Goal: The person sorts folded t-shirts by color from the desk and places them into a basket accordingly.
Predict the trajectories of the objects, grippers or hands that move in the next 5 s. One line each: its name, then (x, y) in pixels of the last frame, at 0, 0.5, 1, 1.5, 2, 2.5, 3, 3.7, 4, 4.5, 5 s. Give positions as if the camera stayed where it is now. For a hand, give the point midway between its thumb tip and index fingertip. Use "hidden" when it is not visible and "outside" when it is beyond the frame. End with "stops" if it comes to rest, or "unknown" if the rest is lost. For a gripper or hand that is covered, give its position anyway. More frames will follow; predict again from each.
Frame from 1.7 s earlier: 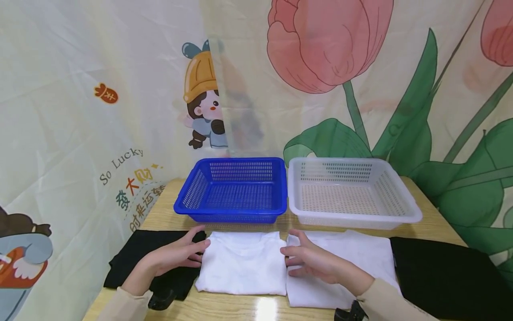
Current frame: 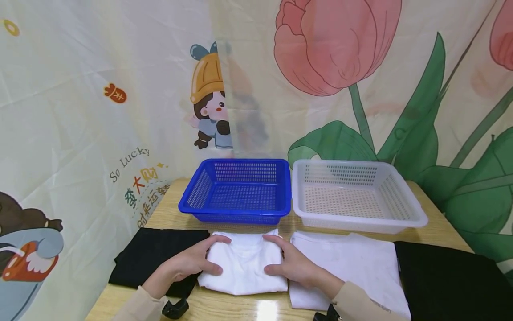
small folded white t-shirt: (244, 263) (242, 245) (236, 200) (232, 178) (232, 179) (234, 182) (236, 187) (236, 190) (236, 191) (237, 194) (239, 194)
left hand: (225, 257) (218, 237) (212, 188) (211, 169) (212, 172) (216, 176) (218, 181) (218, 183) (218, 184) (218, 185) (218, 181)
right hand: (261, 253) (264, 237) (258, 193) (254, 171) (253, 174) (254, 179) (255, 182) (254, 187) (255, 188) (253, 188) (254, 182)

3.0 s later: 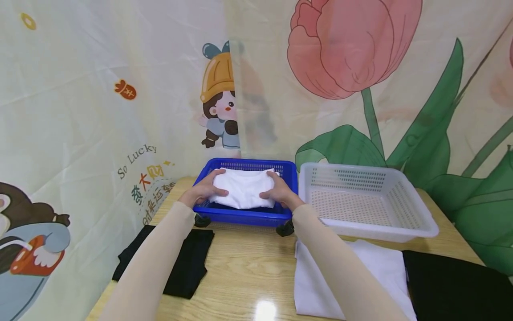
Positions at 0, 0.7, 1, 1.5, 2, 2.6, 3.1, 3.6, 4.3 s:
left hand: (224, 181) (224, 184) (224, 184) (225, 185) (225, 181) (235, 177) (260, 205) (279, 238) (295, 256)
right hand: (262, 183) (261, 188) (262, 190) (259, 189) (261, 184) (293, 178) (354, 209) (402, 244) (402, 265)

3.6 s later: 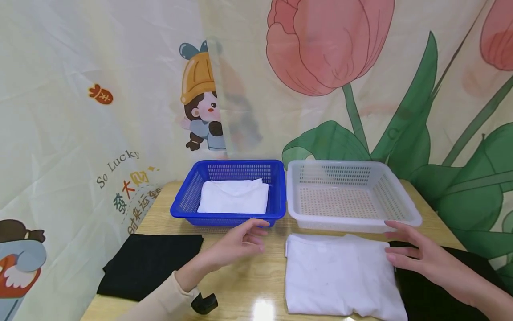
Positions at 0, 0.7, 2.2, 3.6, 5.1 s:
large folded lavender-white t-shirt: (341, 276) (341, 276) (333, 275) (321, 272) (252, 216)
left hand: (266, 238) (284, 256) (293, 256) (293, 259) (225, 198)
right hand: (387, 237) (388, 257) (371, 259) (341, 263) (280, 204)

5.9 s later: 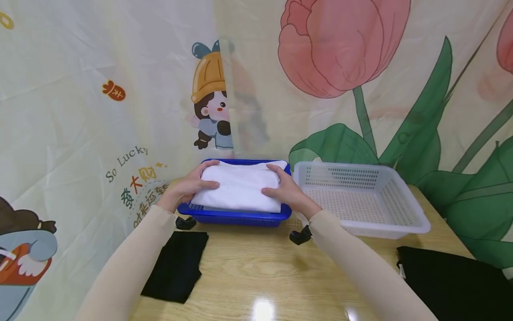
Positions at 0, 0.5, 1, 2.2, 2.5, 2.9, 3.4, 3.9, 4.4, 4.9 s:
left hand: (217, 173) (216, 175) (215, 176) (216, 178) (215, 180) (216, 183) (216, 188) (211, 182) (189, 188) (155, 218)
right hand: (262, 177) (257, 178) (256, 179) (258, 184) (258, 185) (258, 188) (256, 186) (257, 182) (263, 197) (252, 231)

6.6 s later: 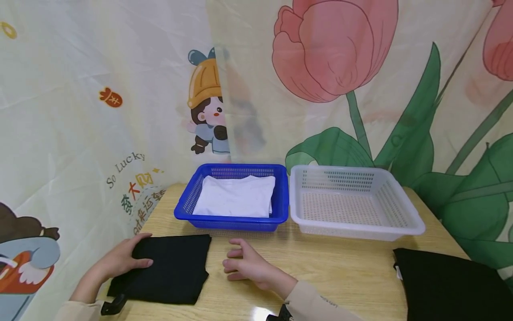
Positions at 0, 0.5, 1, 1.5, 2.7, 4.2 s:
folded black t-shirt: (162, 268) (183, 268) (193, 269) (205, 265) (264, 263) (343, 201)
left hand: (150, 247) (164, 251) (174, 253) (184, 251) (235, 244) (310, 187)
right hand: (224, 253) (221, 253) (217, 257) (225, 253) (279, 245) (359, 190)

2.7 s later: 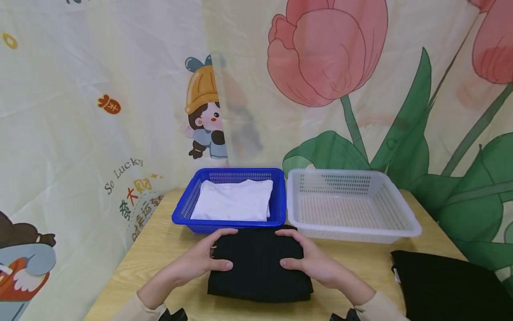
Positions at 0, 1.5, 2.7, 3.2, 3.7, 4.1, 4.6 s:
folded black t-shirt: (259, 265) (338, 204) (346, 202) (345, 203) (345, 206) stops
left hand: (232, 248) (306, 190) (321, 190) (321, 191) stops
right hand: (276, 248) (355, 192) (363, 192) (363, 193) stops

